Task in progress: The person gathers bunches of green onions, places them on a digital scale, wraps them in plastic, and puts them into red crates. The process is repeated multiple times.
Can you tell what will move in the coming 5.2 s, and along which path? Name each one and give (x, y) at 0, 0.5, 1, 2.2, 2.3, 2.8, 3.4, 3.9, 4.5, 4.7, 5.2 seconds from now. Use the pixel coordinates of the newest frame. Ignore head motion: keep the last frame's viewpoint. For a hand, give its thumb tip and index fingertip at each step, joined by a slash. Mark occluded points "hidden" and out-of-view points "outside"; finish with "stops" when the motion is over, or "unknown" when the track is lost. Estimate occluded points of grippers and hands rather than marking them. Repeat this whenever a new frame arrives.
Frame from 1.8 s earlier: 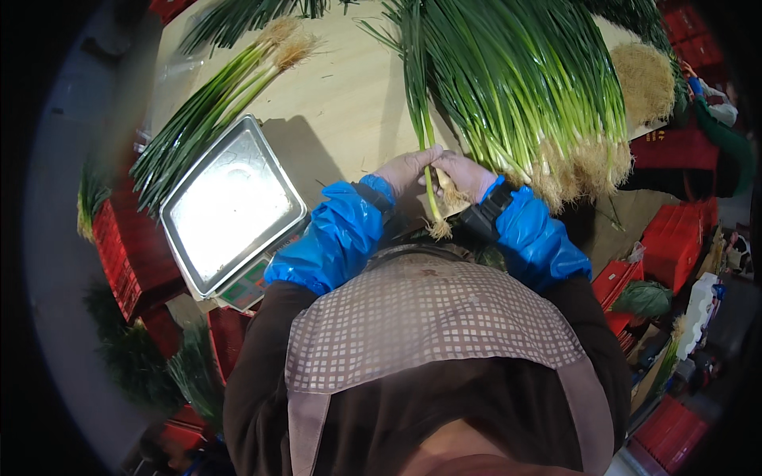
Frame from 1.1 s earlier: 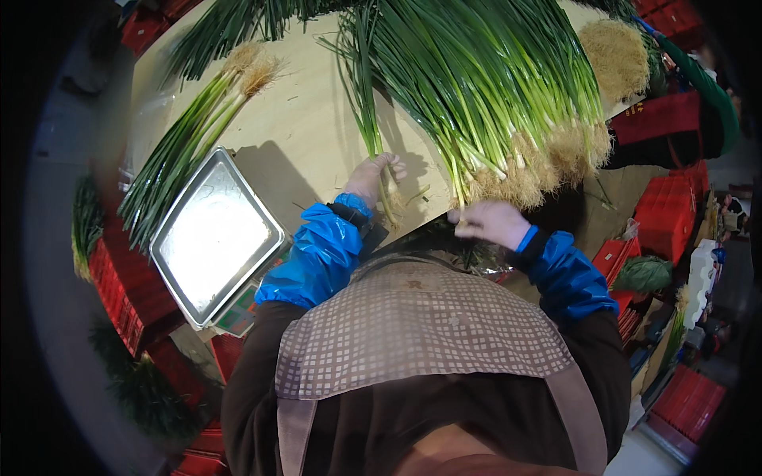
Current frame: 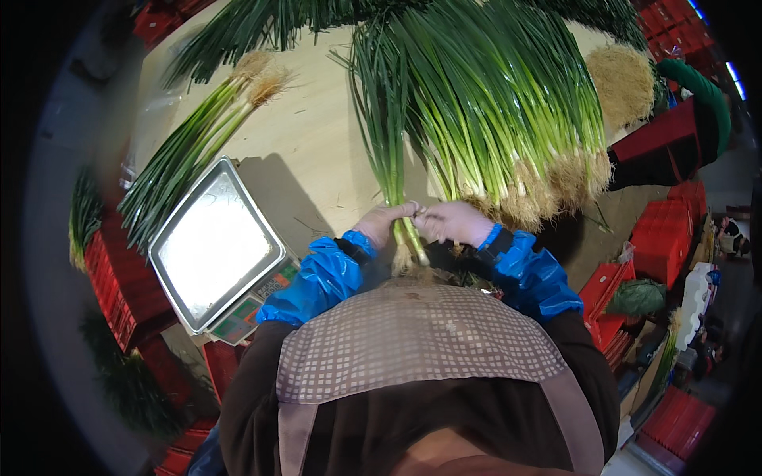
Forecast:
bunch of green onions: (387, 149) (383, 154) (383, 148) (374, 149) (402, 154) (403, 145) (279, 163) (223, 249) (212, 253) (219, 229) (209, 209)
left hand: (411, 204)/(418, 206) (399, 193)/(404, 198) (398, 224)/(402, 229) (396, 211)/(401, 211) (407, 218)/(408, 223) (421, 200)/(419, 212) (259, 214)/(266, 178) (165, 347)/(172, 336) (232, 279)/(187, 235) (229, 270)/(195, 219) (223, 259)/(180, 230)
right hand: (421, 215)/(428, 218) (418, 198)/(413, 201) (390, 233)/(390, 241) (477, 153)/(467, 150) (415, 207)/(409, 208) (410, 224)/(403, 209) (428, 246)/(404, 211) (275, 219)/(240, 209) (265, 225)/(222, 183) (269, 211)/(246, 148) (415, 199)/(435, 171)

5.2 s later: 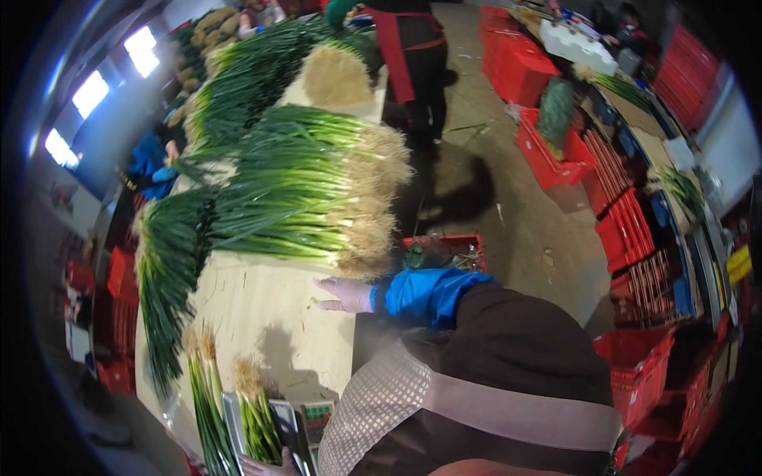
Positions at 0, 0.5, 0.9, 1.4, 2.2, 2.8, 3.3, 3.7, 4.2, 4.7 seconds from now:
bunch of green onions: (258, 434) (273, 457) (273, 457) (273, 457) (273, 457) (273, 457) (273, 457) (273, 457) hidden hidden
left hand: (283, 448)/(242, 451) (330, 349)/(322, 323) (354, 381)/(310, 359) (462, 435)/(456, 443) (437, 436)/(437, 440) outside (491, 466)/(495, 462) (520, 452)/(522, 447) (578, 431)/(577, 428) (607, 456)/(608, 450)
right hand: (319, 308)/(314, 281) (338, 391)/(337, 361) (364, 375)/(326, 359) (315, 348)/(295, 333) (342, 337)/(348, 337) (366, 434)/(372, 424) (390, 469)/(391, 459) outside/(412, 474) outside outside

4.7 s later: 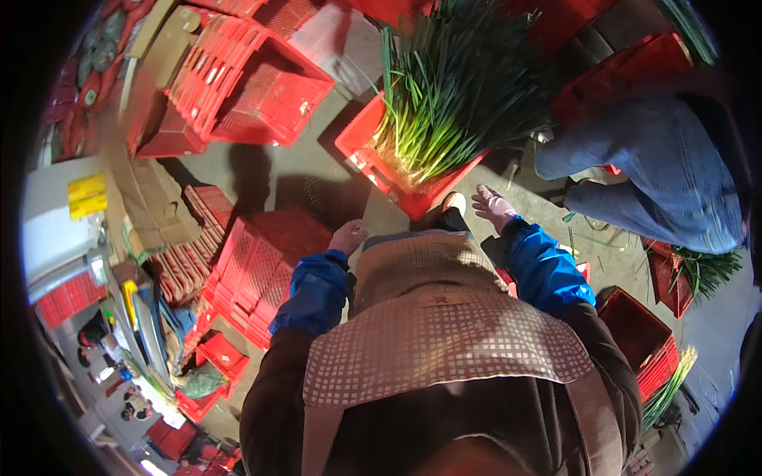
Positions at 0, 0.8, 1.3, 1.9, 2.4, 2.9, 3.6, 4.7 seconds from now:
large armful of green onions: (458, 95) (459, 118) (451, 113) (458, 115) (460, 121) (458, 114) stops
left hand: (365, 231)/(358, 221) (405, 154)/(398, 134) (407, 158)/(395, 158) (406, 161)/(399, 163) (406, 159)/(397, 161) (410, 158)/(399, 162) (413, 153)/(408, 155) (415, 150)/(411, 148)
right hand: (480, 185)/(477, 187) (434, 173)/(434, 176) (418, 162)/(420, 158) (418, 166)/(422, 165) (430, 174)/(436, 173) (427, 167)/(429, 167) (438, 165)/(441, 160) (428, 166)/(430, 165)

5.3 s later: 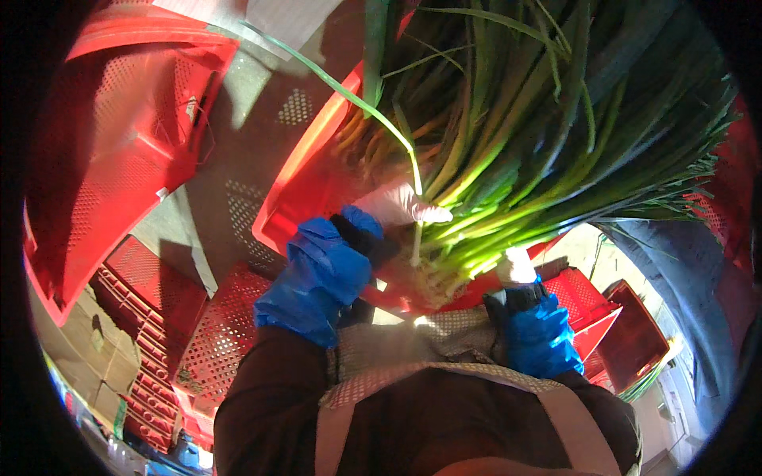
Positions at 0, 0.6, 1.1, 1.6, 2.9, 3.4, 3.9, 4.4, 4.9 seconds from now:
large armful of green onions: (542, 131) (581, 156) (574, 149) (550, 144) outside outside outside outside (455, 470)
left hand: (446, 213)/(447, 210) (488, 261)/(482, 211) (481, 260)/(486, 230) (484, 319)/(476, 307) outside outside outside outside (456, 475)/(469, 472)
right hand: (500, 248)/(497, 224) (560, 270)/(531, 255) (536, 241)/(517, 228) (516, 273)/(502, 254) outside outside outside outside outside/(439, 471)

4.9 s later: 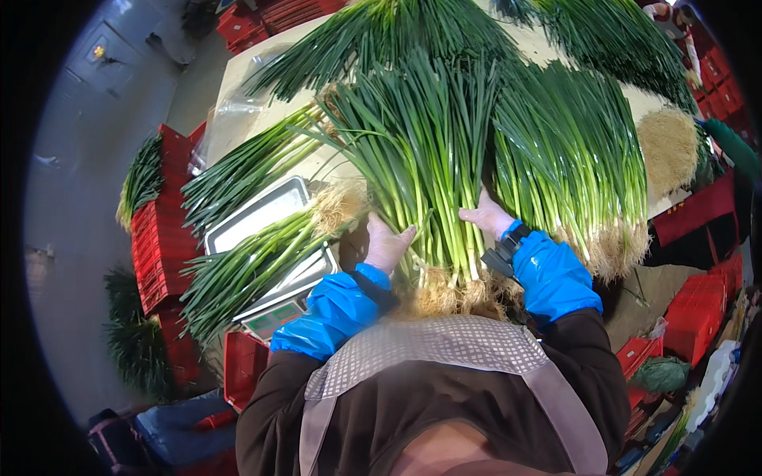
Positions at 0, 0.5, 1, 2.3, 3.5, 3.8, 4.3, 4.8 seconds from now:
single green onion: hidden hidden hidden hidden hidden (699, 151) (201, 245) (229, 257)
left hand: (410, 228)/(377, 207) (416, 227)/(386, 190) (405, 285)/(394, 252) (267, 335)/(256, 310) (268, 273)/(262, 229) (272, 273)/(265, 230) (265, 327)/(251, 311) (248, 319)/(216, 290)
right hand: (459, 212)/(473, 190) (465, 224)/(489, 196) (480, 234)/(493, 202) (394, 291)/(385, 274) (584, 234)/(589, 227) (715, 243)/(725, 225) (308, 218)/(295, 208) (360, 204)/(349, 177)

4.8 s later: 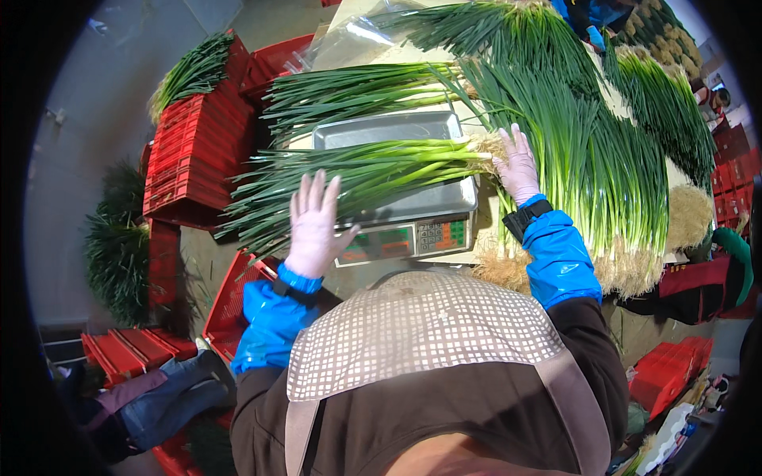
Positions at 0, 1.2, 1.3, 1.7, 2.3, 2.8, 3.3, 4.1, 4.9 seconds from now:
clear plastic bag: (355, 38) (354, 38) (354, 40) (354, 40) (366, 31) (353, 69) (354, 72) (432, 177) (442, 201)
left hand: (353, 226)/(341, 177) (310, 67)/(281, 60) (308, 68)/(278, 71) (307, 62)/(303, 63) (332, 37)/(337, 35) (330, 86)/(314, 54) (343, 56)/(343, 60) (484, 244)/(472, 215) (416, 196)/(410, 194)
right hand: (498, 157)/(500, 132) (425, 193)/(411, 172) (428, 188)/(416, 178) (429, 183)/(413, 172) (419, 208)/(411, 174) (418, 204)/(407, 167) (417, 202)/(408, 164) (483, 219)/(465, 208) (452, 244)/(445, 237)

